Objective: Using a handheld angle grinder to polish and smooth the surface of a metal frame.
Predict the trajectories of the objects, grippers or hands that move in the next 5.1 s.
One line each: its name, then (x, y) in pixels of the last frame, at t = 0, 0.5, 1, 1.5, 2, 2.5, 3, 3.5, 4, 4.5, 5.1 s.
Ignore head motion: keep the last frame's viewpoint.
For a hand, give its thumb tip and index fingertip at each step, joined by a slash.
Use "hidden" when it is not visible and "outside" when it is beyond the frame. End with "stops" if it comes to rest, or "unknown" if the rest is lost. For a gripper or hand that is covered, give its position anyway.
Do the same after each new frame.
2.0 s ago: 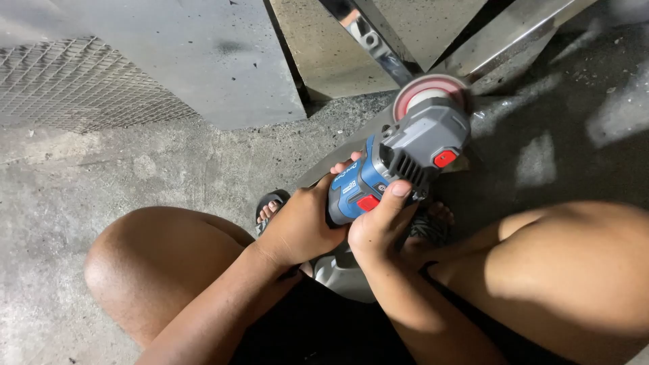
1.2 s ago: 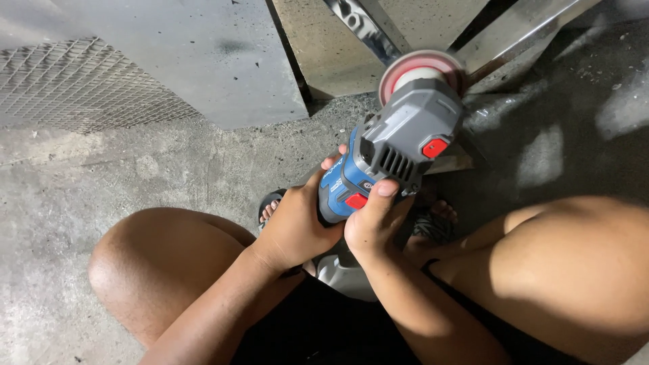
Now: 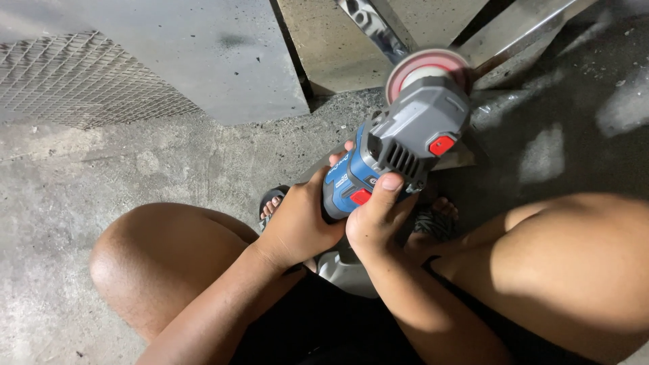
right hand: (398, 169)/(376, 133) (388, 181)/(383, 126) (401, 173)/(374, 135) (387, 176)/(377, 130) (395, 180)/(386, 127) (386, 178)/(380, 132) (385, 178)/(386, 128) (391, 174)/(372, 135) (386, 178)/(380, 130) (402, 176)/(383, 138) (404, 180)/(381, 141)

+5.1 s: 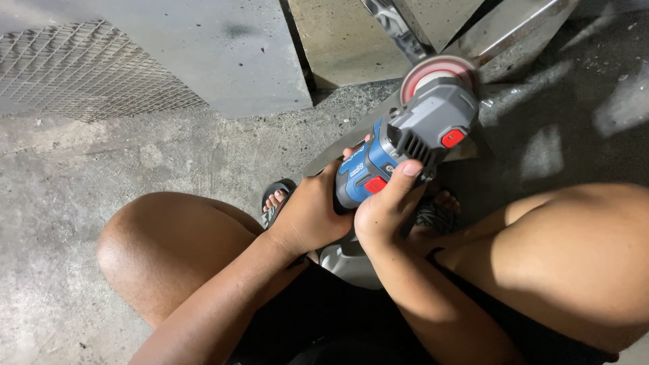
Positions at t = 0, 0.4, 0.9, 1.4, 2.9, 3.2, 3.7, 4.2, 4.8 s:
blue and gray angle grinder: (411, 139) (408, 132) (408, 133) (420, 139) (419, 142) (416, 140) (413, 128) stops
left hand: (352, 210)/(345, 172) (355, 209)/(346, 165) (356, 209)/(348, 165) (357, 210)/(355, 163) (380, 215)/(364, 175) (375, 212)/(362, 173) (370, 206)/(355, 165) stops
right hand: (415, 166)/(390, 130) (410, 157)/(394, 124) (414, 163)/(397, 126) (422, 163)/(407, 130) (378, 155)/(427, 142) (373, 154)/(425, 139) (361, 147)/(418, 123) (360, 147)/(414, 125) (364, 146)/(414, 119)

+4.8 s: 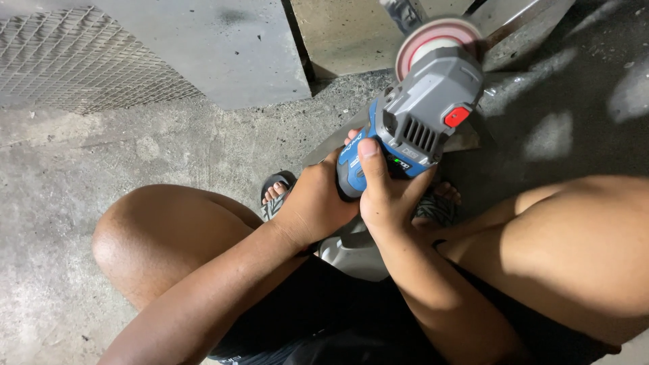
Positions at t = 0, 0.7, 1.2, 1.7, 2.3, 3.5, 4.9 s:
right hand: (360, 138)/(413, 109) (369, 149)/(407, 114) (373, 150)/(408, 113) (367, 140)/(422, 122) (377, 139)/(429, 124) (380, 149)/(413, 112) (368, 143)/(412, 103)

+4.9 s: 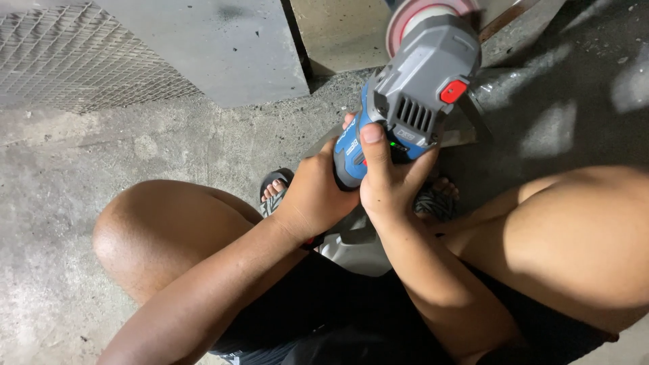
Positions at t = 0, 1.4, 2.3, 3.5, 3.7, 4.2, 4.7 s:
right hand: (367, 135)/(411, 95) (365, 130)/(424, 106) (377, 141)/(420, 106) (374, 137)/(414, 99) (377, 138)/(418, 101) (367, 141)/(446, 113) (367, 129)/(476, 92)

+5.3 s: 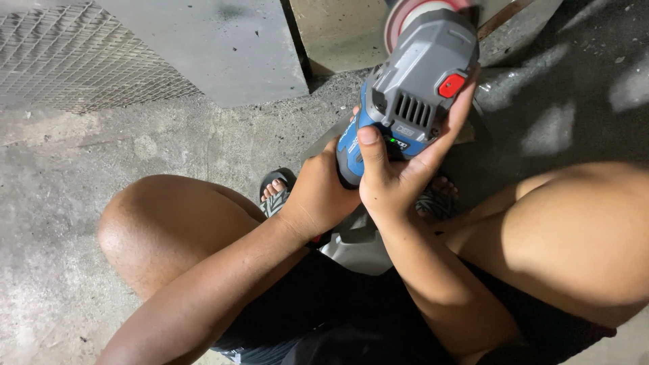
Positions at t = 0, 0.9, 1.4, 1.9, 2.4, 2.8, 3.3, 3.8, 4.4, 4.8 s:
blue and gray angle grinder: (405, 94) (411, 100) (416, 107) (427, 130) (426, 134) (418, 121) (415, 119) stops
left hand: (365, 186)/(349, 152) (368, 190)/(354, 145) (371, 193)/(360, 155) (368, 197)/(363, 159) (369, 196)/(362, 157) (365, 191)/(358, 148) stops
right hand: (366, 130)/(467, 81) (377, 130)/(473, 90) (387, 133)/(474, 100) (398, 142)/(433, 125) (389, 147)/(387, 128) (379, 131)/(398, 118) (378, 129)/(400, 116) (381, 130)/(392, 114) (377, 128)/(398, 110) (373, 127)/(408, 108)

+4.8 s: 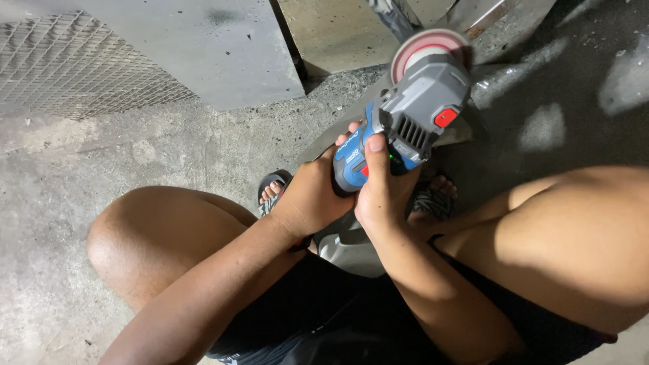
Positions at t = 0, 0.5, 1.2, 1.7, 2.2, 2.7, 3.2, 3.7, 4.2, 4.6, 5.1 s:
blue and gray angle grinder: (403, 119) (404, 122) (398, 108) (398, 106) (403, 111) (406, 117) (406, 122) (402, 115) (398, 105) (394, 100) (398, 107)
right hand: (359, 133)/(395, 111) (370, 133)/(396, 117) (363, 139)/(383, 100) (352, 132)/(385, 102) (370, 128)/(383, 108) (375, 132)/(393, 108) (378, 129)/(403, 115) (369, 143)/(399, 109) (359, 130)/(382, 106) (365, 142)/(384, 101) (401, 133)/(380, 107)

